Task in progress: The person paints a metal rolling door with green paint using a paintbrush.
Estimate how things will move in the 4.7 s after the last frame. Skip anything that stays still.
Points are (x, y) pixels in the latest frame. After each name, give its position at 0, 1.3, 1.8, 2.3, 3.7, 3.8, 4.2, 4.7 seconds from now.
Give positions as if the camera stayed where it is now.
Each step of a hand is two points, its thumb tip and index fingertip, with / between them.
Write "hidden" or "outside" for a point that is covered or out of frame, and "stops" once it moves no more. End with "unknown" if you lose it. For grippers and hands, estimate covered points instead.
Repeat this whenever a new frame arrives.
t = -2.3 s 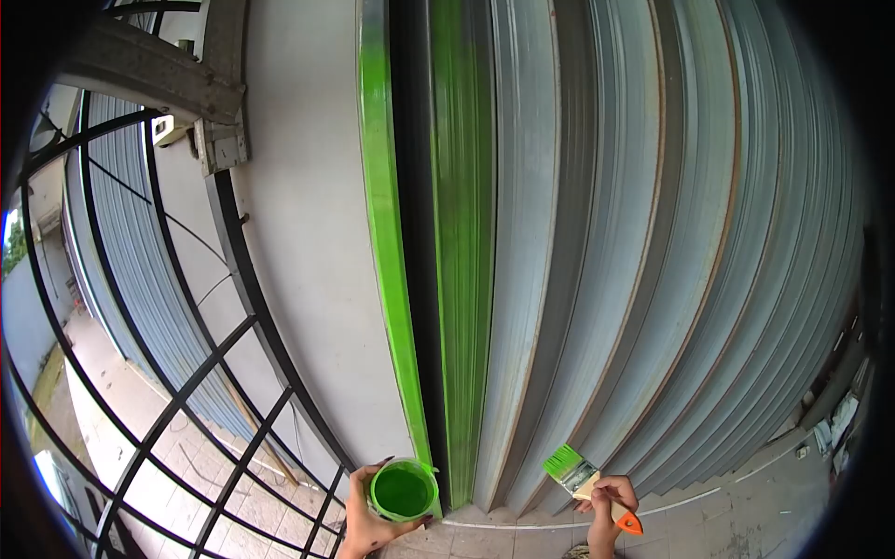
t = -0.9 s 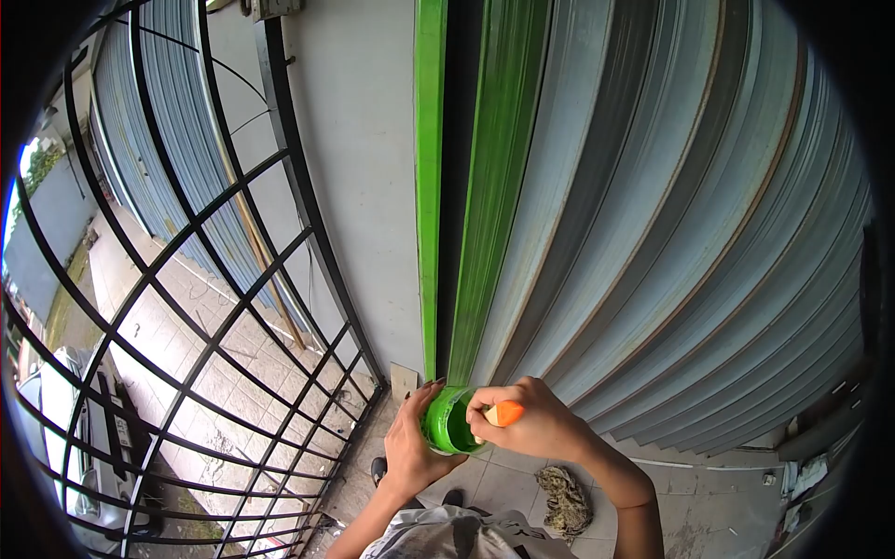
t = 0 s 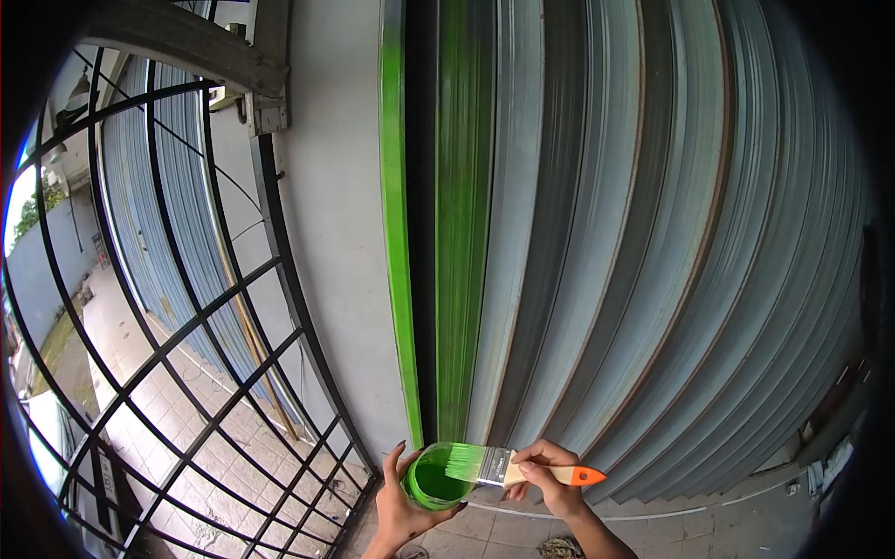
clear plastic container of green paint: (438, 477) (387, 364) (399, 361) (395, 367) (363, 382) (362, 380) (367, 384) (370, 381)
wooden paintbrush with orange tip: (520, 470) (433, 368) (496, 183) (484, 133) (479, 225) (479, 261) (484, 127) (471, 133)
left hand: (462, 505)/(399, 446) (393, 395)/(375, 332) (406, 392)/(385, 330) (405, 397)/(382, 336) (365, 411)/(357, 351) stops
right hand: (517, 466)/(509, 468) (440, 366)/(435, 366) (503, 180)/(495, 177) (488, 125)/(479, 127) (485, 214)/(473, 217) (486, 245)/(476, 251) (482, 119)/(474, 125) (468, 122)/(459, 131)

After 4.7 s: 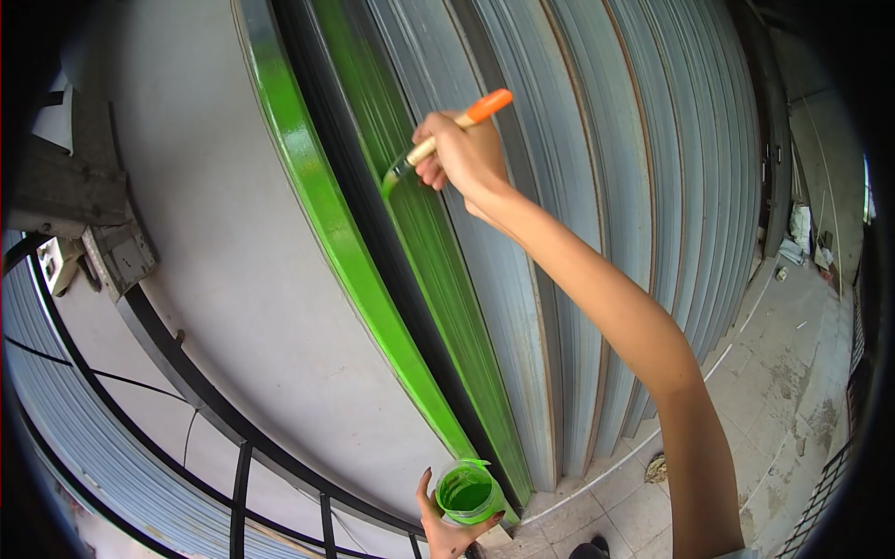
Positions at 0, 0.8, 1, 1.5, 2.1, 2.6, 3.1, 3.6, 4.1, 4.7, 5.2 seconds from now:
clear plastic container of green paint: (468, 493) (457, 493) (465, 494) (450, 498) (457, 488) (480, 470) (486, 472) (489, 472) (489, 474) (476, 486) (478, 487)
wooden paintbrush with orange tip: (441, 138) (513, 440) (508, 487) (496, 498) (504, 453) (537, 367) (492, 206) (505, 264) (511, 273) (487, 238) (475, 186)
left hand: (500, 514)/(428, 474) (491, 512)/(409, 472) (493, 510)/(415, 473) (473, 508)/(419, 487) (486, 500)/(405, 473) (511, 487)/(423, 460) (521, 484)/(427, 466) (526, 483)/(430, 463) (527, 487)/(433, 464) (517, 495)/(419, 477) (518, 499)/(421, 479)
right hand: (430, 126)/(420, 143) (506, 438)/(501, 435) (497, 492)/(492, 488) (472, 510)/(475, 498) (485, 452)/(487, 458) (550, 339)/(545, 355) (490, 185)/(475, 201) (493, 241)/(486, 256) (499, 246)/(493, 260) (473, 228)/(480, 235) (463, 181)/(466, 189)

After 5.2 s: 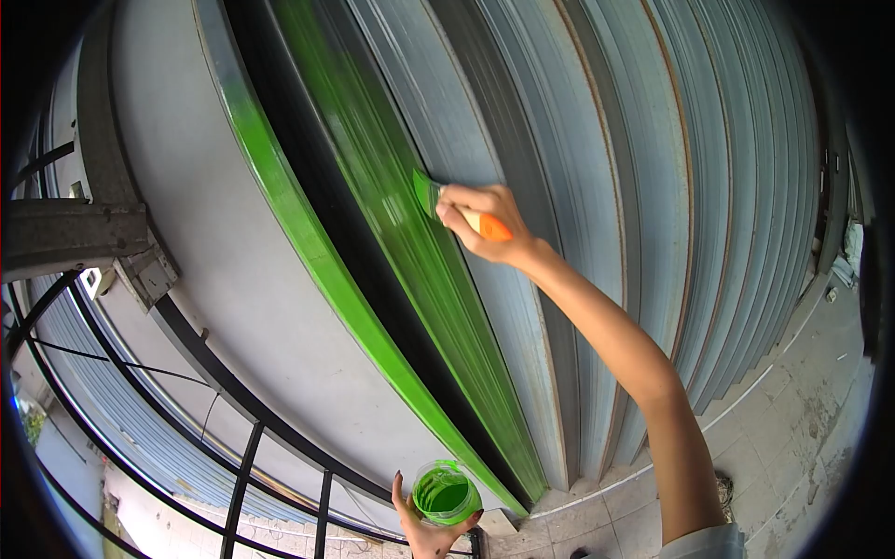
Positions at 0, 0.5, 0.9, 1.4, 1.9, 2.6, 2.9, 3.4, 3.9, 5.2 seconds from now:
clear plastic container of green paint: (445, 495) (438, 497) (437, 495) (438, 492) (436, 488) (426, 493) (424, 496) (417, 496) (407, 503) (407, 487)
wooden paintbrush with orange tip: (459, 208) (397, 49) (443, 165) (429, 136) (430, 182) (488, 327) (453, 247) (417, 288) (408, 319) (286, 60)
left hand: (478, 513)/(396, 476) (472, 514)/(389, 479) (471, 514)/(387, 478) (467, 512)/(391, 474) (470, 510)/(389, 471) (455, 513)/(382, 467) (452, 517)/(382, 468) (444, 517)/(378, 472) (434, 523)/(366, 481) (439, 516)/(366, 482)
right hand: (444, 204)/(450, 210) (390, 50)/(383, 69) (429, 150)/(436, 168) (418, 126)/(412, 145) (415, 174)/(413, 193) (473, 308)/(469, 324) (440, 234)/(431, 253) (393, 274)/(401, 283) (390, 313)/(403, 316) (259, 70)/(277, 78)

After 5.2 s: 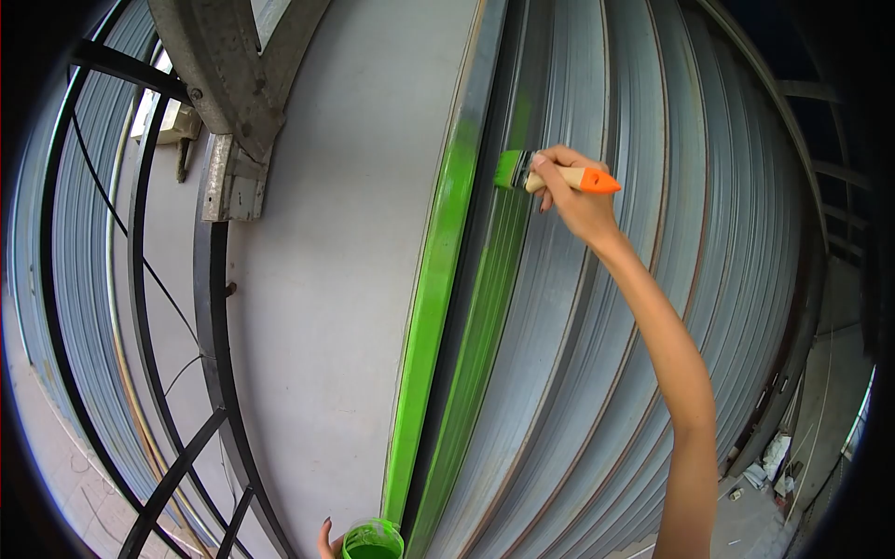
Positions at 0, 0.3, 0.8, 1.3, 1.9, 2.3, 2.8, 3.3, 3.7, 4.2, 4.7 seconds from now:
clear plastic container of green paint: (372, 542) (378, 542) (391, 535) (383, 534) (377, 530) (380, 528) (380, 526) (377, 529) (379, 532) (379, 529) (374, 535)
wooden paintbrush with orange tip: (552, 175) (540, 262) (576, 103) (537, 187) (548, 153) (562, 116) (558, 134) (531, 258) (542, 256) (536, 248) (549, 211)
left hand: outside/(326, 525) outside/(333, 528) outside/(345, 525) outside/(333, 527) outside/(328, 523) outside/(332, 521) outside/(335, 523) outside/(329, 526) outside/(330, 525) outside/(335, 524) outside/(329, 530)
right hand: (535, 161)/(528, 173) (525, 242)/(520, 251) (563, 88)/(558, 92) (524, 173)/(535, 176) (543, 144)/(538, 141) (546, 124)/(537, 120) (545, 140)/(535, 138) (527, 251)/(519, 251) (534, 245)/(528, 243) (534, 251)/(528, 252) (542, 213)/(536, 208)

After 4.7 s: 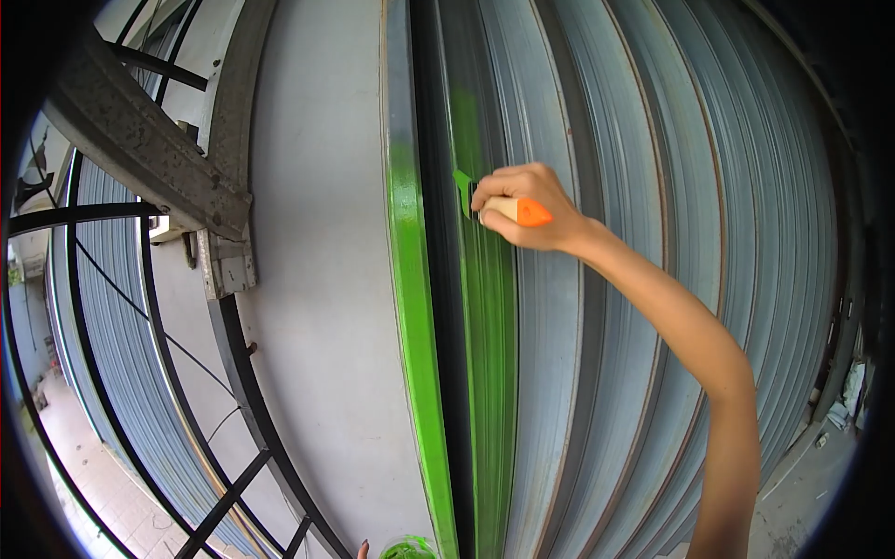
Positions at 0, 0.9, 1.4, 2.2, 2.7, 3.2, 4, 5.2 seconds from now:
clear plastic container of green paint: (407, 549) (406, 549) (410, 552) (442, 472) (430, 483) (415, 493) (405, 514) (433, 503)
wooden paintbrush with orange tip: (499, 204) (493, 110) (491, 103) (504, 191) (512, 175) (500, 221) (502, 162) (503, 144)
left hand: outside/(364, 546) outside/(367, 546) outside/(363, 550) (445, 504)/(411, 453) (426, 514)/(400, 461) (400, 526)/(377, 464) (372, 541)/(369, 482) (411, 533)/(405, 475)
right hand: (490, 210)/(486, 206) (495, 96)/(491, 118) (489, 98)/(492, 127) (495, 184)/(500, 207) (495, 183)/(504, 204) (494, 198)/(505, 222) (494, 161)/(488, 175) (496, 132)/(494, 151)

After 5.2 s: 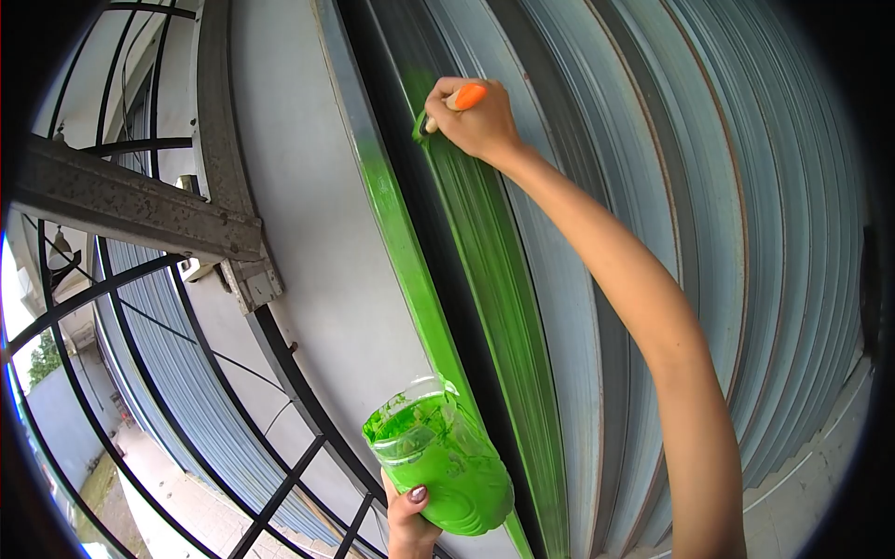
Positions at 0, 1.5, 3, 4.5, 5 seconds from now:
clear plastic container of green paint: (441, 461) (460, 463) (417, 507) outside outside
wooden paintbrush with orange tip: (446, 112) (484, 87) (558, 502) outside outside
left hand: (414, 489)/(419, 437) (431, 491)/(427, 444) (383, 539)/(404, 500) outside unknown
right hand: (436, 104)/(441, 122) (479, 81)/(479, 98) (554, 499)/(555, 499) outside outside

